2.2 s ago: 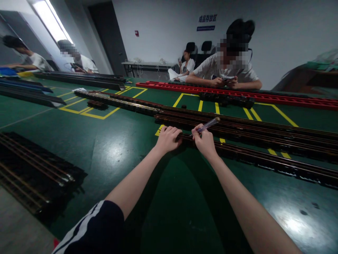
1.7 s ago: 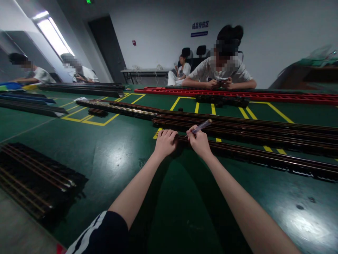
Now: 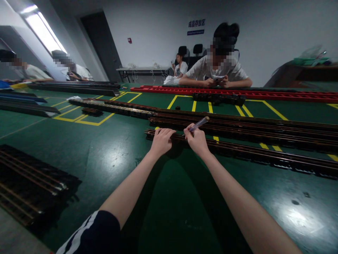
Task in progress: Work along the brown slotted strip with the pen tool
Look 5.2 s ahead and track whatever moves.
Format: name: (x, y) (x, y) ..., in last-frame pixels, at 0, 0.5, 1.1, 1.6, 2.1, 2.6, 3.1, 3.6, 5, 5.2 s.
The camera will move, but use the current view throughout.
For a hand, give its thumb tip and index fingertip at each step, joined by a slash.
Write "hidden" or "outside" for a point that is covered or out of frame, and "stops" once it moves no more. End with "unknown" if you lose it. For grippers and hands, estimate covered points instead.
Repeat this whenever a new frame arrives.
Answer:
long brown slotted strip: (251, 152) (251, 153) (250, 153) (250, 153) (251, 153) (251, 153) (251, 153) (247, 152) (244, 151) (243, 151)
left hand: (168, 139)/(176, 133) (177, 141)/(177, 134) (177, 140)/(176, 134) (178, 141)/(176, 134) (177, 140)/(177, 134) (177, 139)/(177, 134) (176, 139)/(179, 134) (171, 139)/(177, 134) (178, 141)/(178, 134) (178, 141)/(178, 134)

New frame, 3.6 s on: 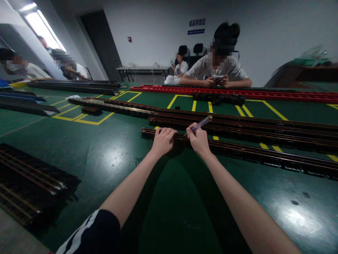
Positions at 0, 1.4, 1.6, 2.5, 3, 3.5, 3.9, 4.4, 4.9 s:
long brown slotted strip: (247, 152) (243, 151) (243, 151) (243, 151) (243, 152) (243, 151) (241, 151) (239, 151) (238, 151)
left hand: (171, 138)/(177, 133) (177, 141)/(178, 134) (178, 141)/(177, 134) (178, 140)/(177, 134) (178, 140)/(177, 134) (177, 139)/(179, 134) (175, 139)/(178, 133) (172, 139)/(178, 132) (170, 139)/(178, 133)

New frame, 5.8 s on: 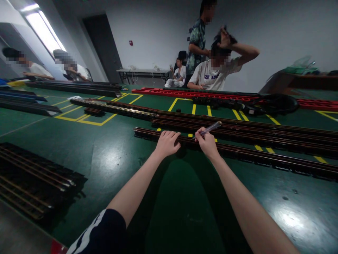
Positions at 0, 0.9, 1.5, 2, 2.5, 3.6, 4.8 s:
purple pen tool: (209, 130) (208, 132) (210, 132) (212, 132) (216, 132) (223, 133) (221, 135)
left hand: (179, 142)/(180, 134) (182, 141)/(182, 137) (182, 142)/(182, 136) (183, 141)/(182, 136) (182, 140)/(182, 136) (187, 144)/(189, 135) (186, 143)/(188, 136)
right hand: (195, 132)/(196, 137) (194, 135)/(195, 138) (196, 135)/(196, 137) (198, 134)/(198, 138) (202, 134)/(202, 138) (208, 135)/(208, 139) (206, 137)/(207, 140)

